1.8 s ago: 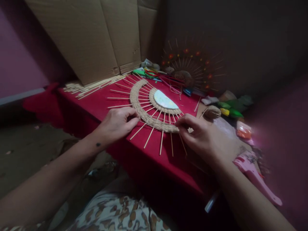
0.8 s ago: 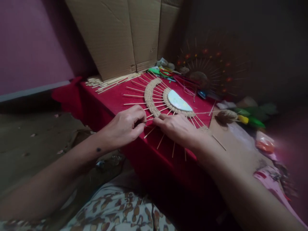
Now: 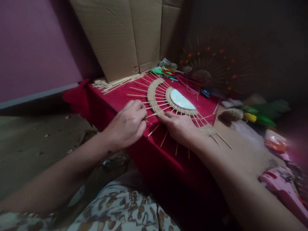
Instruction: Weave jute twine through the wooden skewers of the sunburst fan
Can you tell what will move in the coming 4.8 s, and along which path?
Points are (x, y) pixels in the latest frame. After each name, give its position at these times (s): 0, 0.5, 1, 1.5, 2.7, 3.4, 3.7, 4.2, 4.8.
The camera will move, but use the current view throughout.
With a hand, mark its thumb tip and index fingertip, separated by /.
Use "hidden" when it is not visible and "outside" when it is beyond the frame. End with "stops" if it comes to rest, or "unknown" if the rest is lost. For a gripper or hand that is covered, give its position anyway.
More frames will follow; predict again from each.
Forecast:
woven skewer sunburst fan with white centre: (171, 111) (170, 108) (169, 108) (168, 106) (168, 106) (170, 106) (172, 106) stops
ball of jute twine: (231, 116) (231, 116) (231, 116) (231, 116) (231, 116) (231, 116) (230, 111) (227, 105) (224, 98)
strand of jute twine: (150, 123) (153, 110) (145, 108) (137, 106) (156, 97) (163, 98) (195, 103) (201, 106) (204, 107)
left hand: (146, 118)/(145, 123) (146, 105)/(147, 108) (137, 99)/(137, 102) (129, 106)/(130, 110) (143, 96)/(145, 99) (145, 97)/(144, 100) stops
right hand: (165, 122)/(161, 123) (164, 120)/(160, 120) (163, 118)/(158, 118) (148, 109)/(147, 110) (167, 103)/(166, 92) (184, 96)/(183, 100) (212, 103)/(205, 101) (211, 112)/(211, 108) (223, 107)/(218, 109)

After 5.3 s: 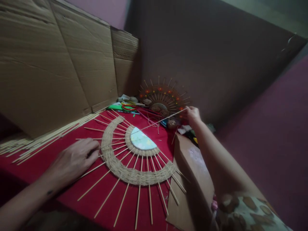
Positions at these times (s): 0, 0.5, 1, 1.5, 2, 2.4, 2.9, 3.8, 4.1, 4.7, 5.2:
woven skewer sunburst fan with white centre: (136, 152) (136, 152) (135, 152) (132, 152) (128, 153) (127, 154) (132, 153) (138, 160) (140, 160) (144, 161) (143, 162)
ball of jute twine: (173, 123) (173, 147) (172, 150) stops
strand of jute twine: (156, 123) (169, 104) (153, 139) (105, 153) (104, 151) (103, 156) (95, 153) (110, 160) (106, 156) (102, 156) (96, 161)
left hand: (100, 149)/(99, 152) (99, 150)/(97, 152) (99, 149)/(97, 153) (95, 150)/(97, 150) (98, 153)/(97, 158) (94, 159)/(92, 163) (91, 149)/(91, 148) (101, 163)/(101, 165) (101, 163)/(101, 165) (88, 163)/(90, 164) (76, 174)/(76, 180)
right hand: (186, 106)/(182, 110) (204, 79)/(205, 81) (193, 122)/(188, 116) (117, 159)/(110, 163) (112, 155)/(110, 156) (115, 160)/(114, 161) (109, 164)/(109, 158) (130, 168)/(121, 164) (113, 162)/(105, 166) (112, 163)/(110, 163) (110, 163)/(111, 163)

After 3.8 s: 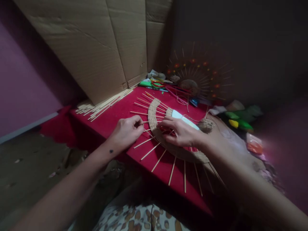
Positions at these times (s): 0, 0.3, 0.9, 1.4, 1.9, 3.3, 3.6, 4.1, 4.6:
strand of jute twine: (149, 126) (145, 122) (141, 123) (138, 125) (139, 124) (138, 116) (133, 117) (139, 112) (146, 106)
left hand: (142, 127)/(142, 129) (143, 127)/(142, 129) (133, 126)/(134, 127) (127, 131)/(128, 136) (135, 120)/(136, 123) (133, 110)/(133, 111) (126, 111)/(127, 112) (136, 104)/(137, 105) (146, 100)/(146, 101)
right hand: (166, 135)/(158, 131) (151, 129)/(145, 131) (149, 129)/(147, 130) (148, 129)/(147, 130) (150, 127)/(147, 129) (151, 131)/(141, 124) (150, 132)/(139, 126) (151, 132)/(139, 126) (149, 133)/(140, 129)

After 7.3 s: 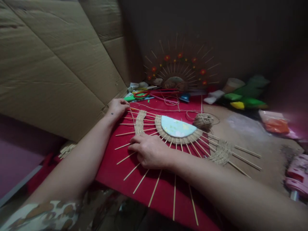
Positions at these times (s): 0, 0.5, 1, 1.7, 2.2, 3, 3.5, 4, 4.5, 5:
strand of jute twine: (132, 116) (131, 115) (131, 115) (140, 106) (139, 108) (134, 108) (132, 108) (141, 106) (139, 109) (138, 109)
left hand: (130, 108)/(130, 107) (129, 108)/(129, 107) (131, 106)/(129, 104) (143, 103)/(141, 103) (136, 112)/(134, 110) unknown

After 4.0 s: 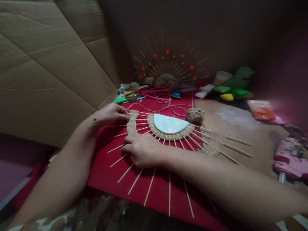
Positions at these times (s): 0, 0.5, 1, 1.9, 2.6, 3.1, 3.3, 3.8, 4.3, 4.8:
woven skewer sunburst fan with white centre: (167, 139) (167, 139) (167, 139) (167, 137) (168, 136) (167, 136) (161, 136) (162, 134) (163, 131) (164, 131)
ball of jute twine: (195, 116) (195, 116) (195, 116) (195, 116) (197, 108) (184, 97) stops
strand of jute twine: (132, 107) (130, 109) (129, 109) (131, 110) (131, 111) (131, 112) (129, 114) (129, 116) (128, 120) (134, 121)
left hand: (130, 119)/(127, 120) (127, 122)/(125, 123) (128, 123)/(124, 124) (128, 122)/(124, 124) (123, 122)/(121, 124) (123, 122)/(121, 124) (123, 124)/(120, 126) (125, 126)/(121, 129) (127, 128)/(128, 131) (126, 126)/(130, 123)
right hand: (131, 155)/(125, 153) (131, 155)/(125, 153) (131, 155)/(124, 153) (130, 153)/(124, 153) (196, 114)/(191, 108) (180, 110)/(177, 104) (175, 140)/(167, 127) (179, 130)/(169, 123) (135, 127)/(128, 127) (129, 128)/(127, 130)

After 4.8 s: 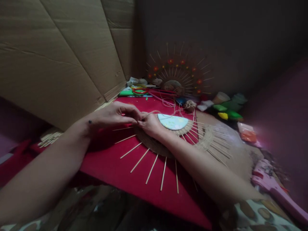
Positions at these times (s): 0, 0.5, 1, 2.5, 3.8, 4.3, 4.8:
strand of jute twine: (141, 117) (141, 115) (131, 121) (121, 125) (144, 128) (166, 133) (168, 130)
left hand: (136, 120)/(138, 118) (120, 119)/(120, 118) (124, 122)/(124, 123) (113, 137)/(112, 139) (138, 140)/(145, 139) (125, 119)/(126, 117) (131, 118)/(130, 114)
right hand: (134, 122)/(131, 125) (136, 122)/(132, 125) (135, 128)/(131, 131) (129, 134)/(129, 137) (144, 127)/(150, 137) (158, 145)/(168, 156) (159, 150)/(170, 157)

